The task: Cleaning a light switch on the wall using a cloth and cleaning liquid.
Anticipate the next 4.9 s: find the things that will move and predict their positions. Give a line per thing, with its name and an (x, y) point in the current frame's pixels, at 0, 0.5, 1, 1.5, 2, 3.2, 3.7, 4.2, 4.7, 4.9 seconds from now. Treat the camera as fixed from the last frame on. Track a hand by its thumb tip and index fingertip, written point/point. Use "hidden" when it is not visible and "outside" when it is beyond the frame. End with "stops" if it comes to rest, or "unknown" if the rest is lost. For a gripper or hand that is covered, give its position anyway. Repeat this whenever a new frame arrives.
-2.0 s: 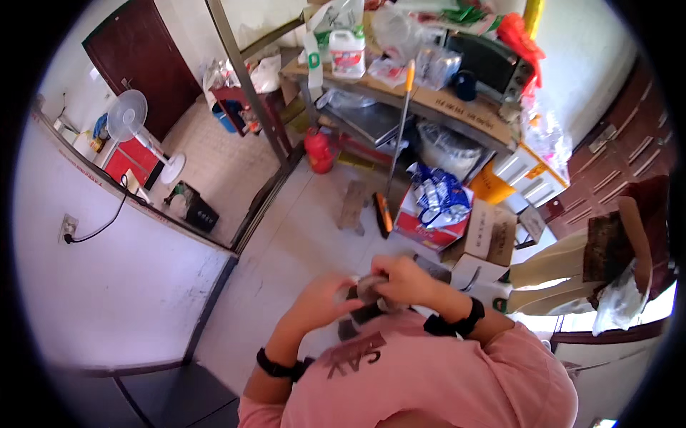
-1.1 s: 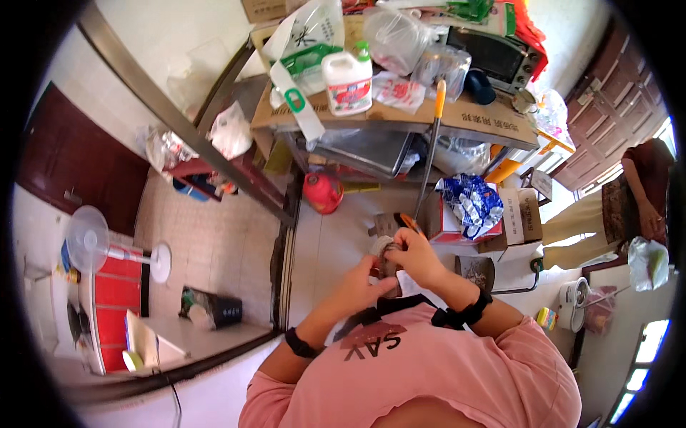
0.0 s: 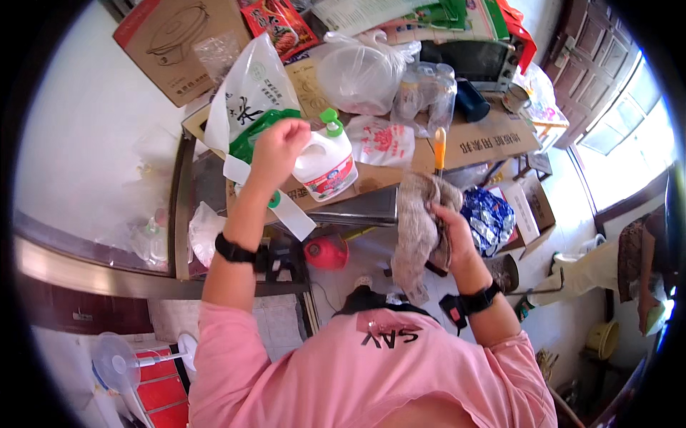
grey-brown cleaning cloth: (421, 227) (359, 165) (357, 165) (355, 166) (355, 166) (353, 171) (353, 173) (352, 174) (366, 173) (415, 197)
left hand: (307, 135)/(308, 133) (338, 118)/(337, 120) (337, 119)/(330, 128) (338, 119)/(334, 126) (341, 122)/(335, 127) (341, 124)/(338, 117) (342, 122)/(336, 109) (344, 124)/(338, 110) (316, 157)/(314, 134) (323, 158)/(310, 147)
right hand: (433, 205)/(418, 200) (367, 146)/(361, 146) (367, 150)/(360, 148) (365, 151)/(359, 151) (364, 154)/(355, 153) (363, 157)/(358, 155) (362, 158)/(353, 158) (363, 159)/(354, 160) (380, 162)/(372, 160) (426, 201)/(422, 188)

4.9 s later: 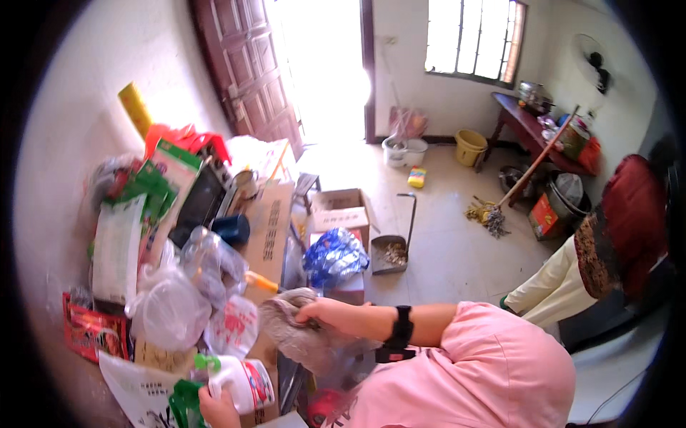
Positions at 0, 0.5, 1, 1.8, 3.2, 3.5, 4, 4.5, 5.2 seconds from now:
grey-brown cleaning cloth: (292, 327) (431, 279) (539, 246) (542, 198) (524, 125) (527, 125) (531, 123) (527, 119) (517, 95)
white detergent jug with green pump: (240, 383) (318, 361) (485, 248) (488, 159) (510, 86) (519, 90) (528, 101) (528, 93) (523, 84)
left hand: (230, 385)/(214, 390) (304, 378)/(281, 367) (453, 252)/(446, 244) (471, 162)/(467, 158) (506, 85)/(505, 83) (517, 89)/(516, 87) (525, 100)/(524, 99) (524, 96)/(526, 92) (506, 94)/(506, 96)
right hand: (298, 320)/(286, 318) (440, 267)/(430, 265) (543, 247)/(535, 236) (551, 191)/(546, 190) (531, 124)/(530, 125) (533, 124)/(532, 126) (534, 124)/(534, 125) (531, 119)/(530, 121) (519, 94)/(520, 94)

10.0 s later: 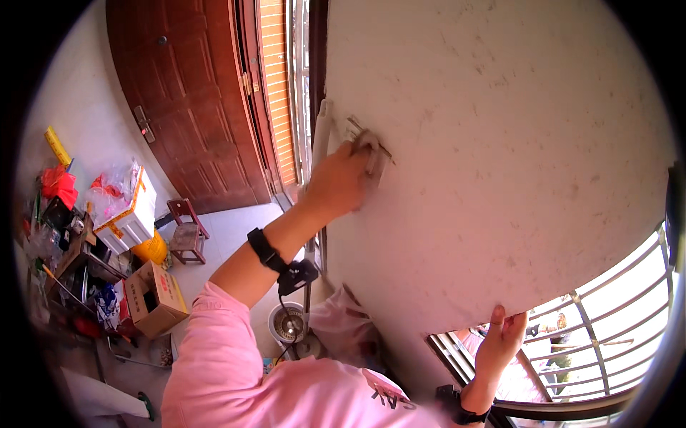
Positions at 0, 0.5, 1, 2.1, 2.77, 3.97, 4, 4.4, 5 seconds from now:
grey-brown cleaning cloth: (370, 158) (369, 203) (361, 190) (344, 200) (352, 145) (333, 189) (331, 192) (329, 194) (354, 192)
left hand: (358, 163)/(366, 144) (366, 159)/(367, 146) (372, 158)/(369, 151) (349, 140)/(347, 139) (349, 136)/(348, 128) (336, 147)/(337, 135) (335, 147)/(336, 134) (331, 149)/(334, 133) (365, 160)/(374, 141)

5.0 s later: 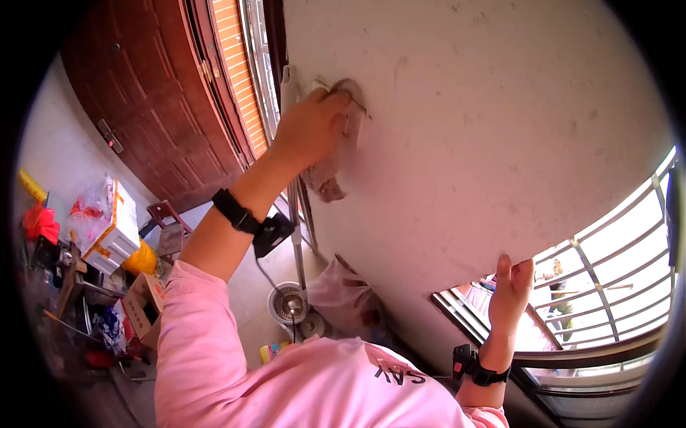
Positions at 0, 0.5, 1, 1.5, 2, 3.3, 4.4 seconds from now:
grey-brown cleaning cloth: (334, 155) (355, 188) (347, 203) (351, 195) (354, 138) (348, 193) (356, 150)
left hand: (342, 121)/(349, 100) (359, 150)/(361, 125) (347, 153)/(344, 128) (348, 161)/(345, 139) (351, 164)/(350, 146) (335, 139)/(330, 130) (357, 167)/(356, 152)
right hand: (503, 256)/(508, 246) (502, 256)/(508, 245) (502, 256)/(506, 247) (502, 256)/(510, 244) (505, 254)/(511, 242) (514, 259)/(526, 244) (517, 257)/(525, 242)

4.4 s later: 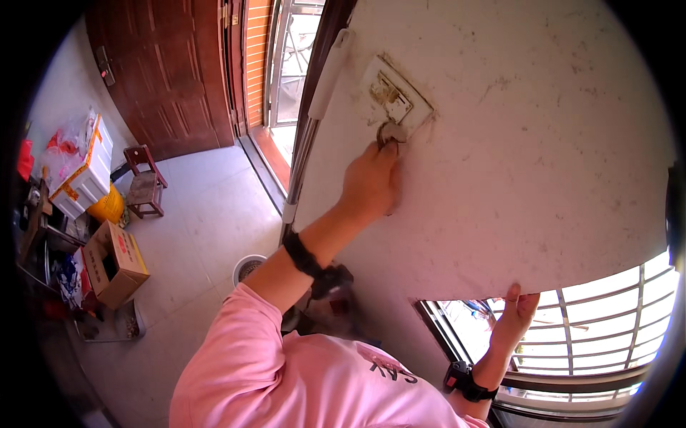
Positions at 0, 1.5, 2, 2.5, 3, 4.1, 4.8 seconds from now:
grey-brown cleaning cloth: (391, 141) (374, 186) (358, 189) (343, 231) (314, 198) (365, 76) (367, 77)
left hand: (388, 159)/(390, 143) (379, 149)/(382, 133) (353, 153)/(359, 129) (314, 211)/(345, 167) (298, 172)/(310, 131) (373, 102)/(373, 80) (377, 108)/(379, 86)
right hand: (516, 285)/(525, 272) (508, 281)/(514, 269) (504, 278)/(510, 266) (512, 274)/(514, 264) (515, 278)/(518, 269) (557, 298)/(552, 283) (532, 264)/(554, 280)

